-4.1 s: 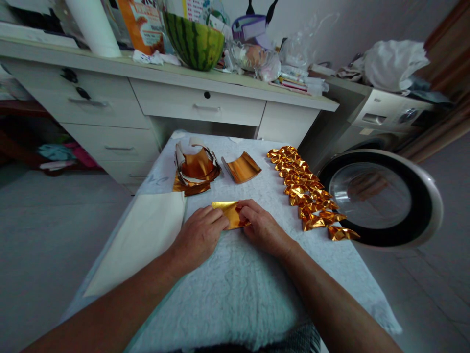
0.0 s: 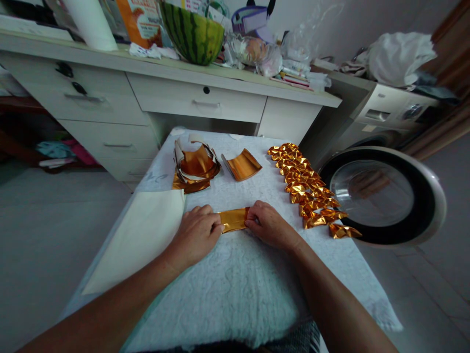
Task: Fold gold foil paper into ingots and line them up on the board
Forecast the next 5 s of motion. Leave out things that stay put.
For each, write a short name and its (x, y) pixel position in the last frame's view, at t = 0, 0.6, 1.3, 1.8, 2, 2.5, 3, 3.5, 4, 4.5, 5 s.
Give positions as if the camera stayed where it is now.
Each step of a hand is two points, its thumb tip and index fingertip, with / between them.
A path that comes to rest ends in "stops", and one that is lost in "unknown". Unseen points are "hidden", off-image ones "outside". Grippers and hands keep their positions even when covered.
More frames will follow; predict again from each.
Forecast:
right hand: (249, 221)/(252, 225) (249, 221)/(251, 226) (248, 220)/(248, 224) (231, 227)/(234, 225) (228, 226)/(233, 224) (224, 227)/(233, 224) (225, 227)/(233, 223) (228, 227)/(231, 209) (244, 224)/(244, 194) (257, 221)/(250, 192) (231, 228)/(229, 198)

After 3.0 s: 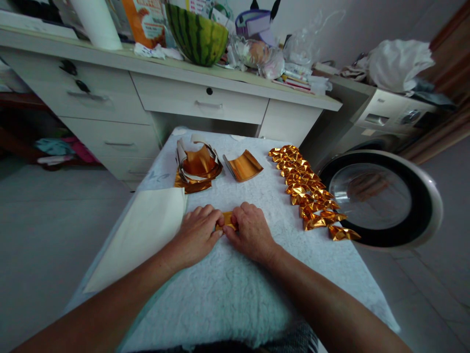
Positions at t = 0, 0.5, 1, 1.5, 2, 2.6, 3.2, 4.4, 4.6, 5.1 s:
left hand: (222, 229)/(221, 229) (219, 229)/(221, 231) (218, 230)/(221, 232) (218, 230)/(220, 232) (223, 229)/(220, 231) (219, 230)/(220, 229) (214, 231)/(220, 233) (208, 231)/(218, 228) (211, 230)/(219, 220) (221, 230)/(221, 219)
right hand: (225, 227)/(234, 223) (229, 227)/(232, 210) (244, 225)/(245, 195) (257, 222)/(251, 193) (231, 228)/(231, 198) (239, 228)/(235, 197) (257, 224)/(249, 195) (252, 219)/(251, 220) stops

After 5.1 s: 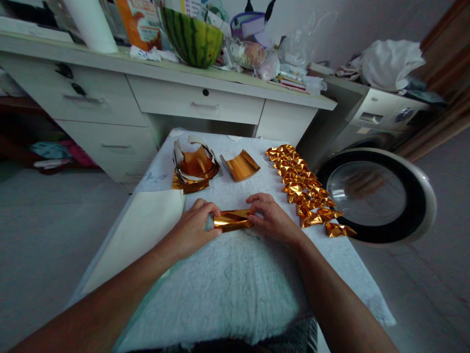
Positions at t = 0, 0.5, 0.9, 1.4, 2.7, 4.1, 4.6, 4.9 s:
gold foil paper sheet: (231, 220) (231, 221) (233, 212) (227, 208) (227, 209) (230, 209) (232, 213) (231, 209)
left hand: (219, 229)/(218, 219) (220, 228)/(215, 229) (220, 215)/(216, 214) (229, 222)/(232, 215) (218, 206)/(218, 198) (225, 214)/(224, 198) unknown
right hand: (250, 218)/(250, 218) (248, 222)/(249, 221) (249, 213)/(250, 213) (243, 215)/(239, 214) (248, 211)/(241, 204) (242, 224)/(237, 216) (238, 229)/(232, 222) (242, 222)/(239, 217)

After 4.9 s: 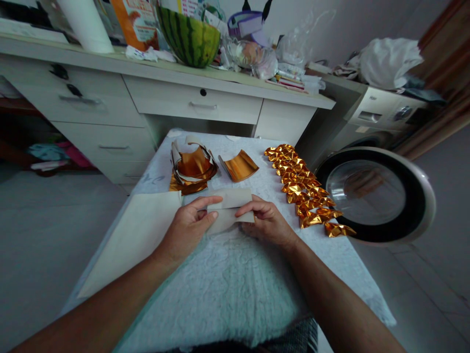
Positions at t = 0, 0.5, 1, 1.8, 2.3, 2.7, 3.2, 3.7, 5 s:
left hand: (221, 213)/(222, 200) (217, 209)/(219, 198) (222, 216)/(222, 202) (224, 214)/(223, 209) (219, 212)/(216, 215) (222, 214)/(216, 216) (226, 216)/(216, 195) (227, 217)/(220, 206) (223, 215)/(220, 201)
right hand: (240, 223)/(237, 218) (245, 213)/(246, 214) (246, 207)/(257, 202) (242, 208)/(243, 207) (242, 208)/(240, 204) (242, 204)/(242, 207) (239, 211)/(246, 213) (237, 216)/(242, 219) (244, 204)/(248, 211)

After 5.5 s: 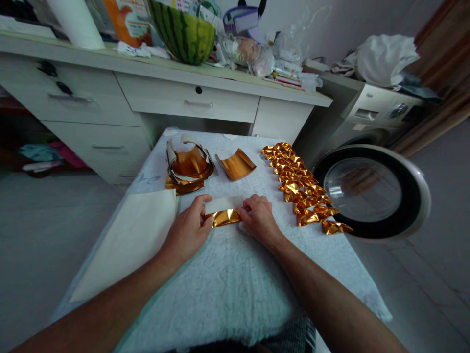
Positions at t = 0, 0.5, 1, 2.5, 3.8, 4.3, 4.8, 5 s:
left hand: (212, 216)/(213, 200) (229, 230)/(239, 221) (236, 241)/(242, 222) (233, 245)/(237, 223) (214, 236)/(221, 227) (214, 237)/(219, 232) (222, 233)/(225, 224) (223, 230)/(226, 221)
right hand: (240, 208)/(242, 214) (239, 209)/(242, 214) (240, 210)/(243, 213) (242, 213)/(235, 215) (227, 220)/(235, 211) (241, 219)/(237, 195) (246, 221)/(240, 207) (244, 222)/(237, 217)

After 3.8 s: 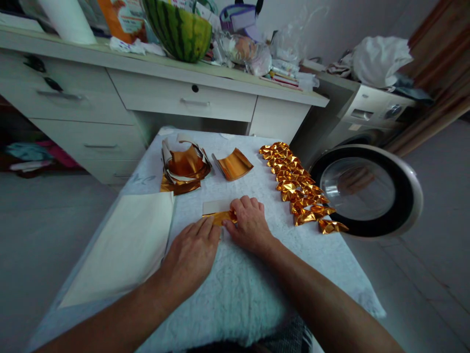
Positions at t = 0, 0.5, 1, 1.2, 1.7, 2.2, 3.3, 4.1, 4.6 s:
left hand: (211, 237)/(218, 227) (210, 237)/(215, 232) (219, 234)/(222, 224) (220, 231)/(223, 222) (210, 220)/(215, 221) (208, 216)/(217, 213) (223, 228)/(224, 230) stops
right hand: (224, 220)/(232, 211) (238, 219)/(234, 195) (243, 221)/(237, 207) (241, 222)/(234, 217) (239, 214)/(233, 213) (243, 215)/(236, 215) (233, 227)/(230, 227) (234, 224)/(234, 224) (234, 223)/(235, 224)

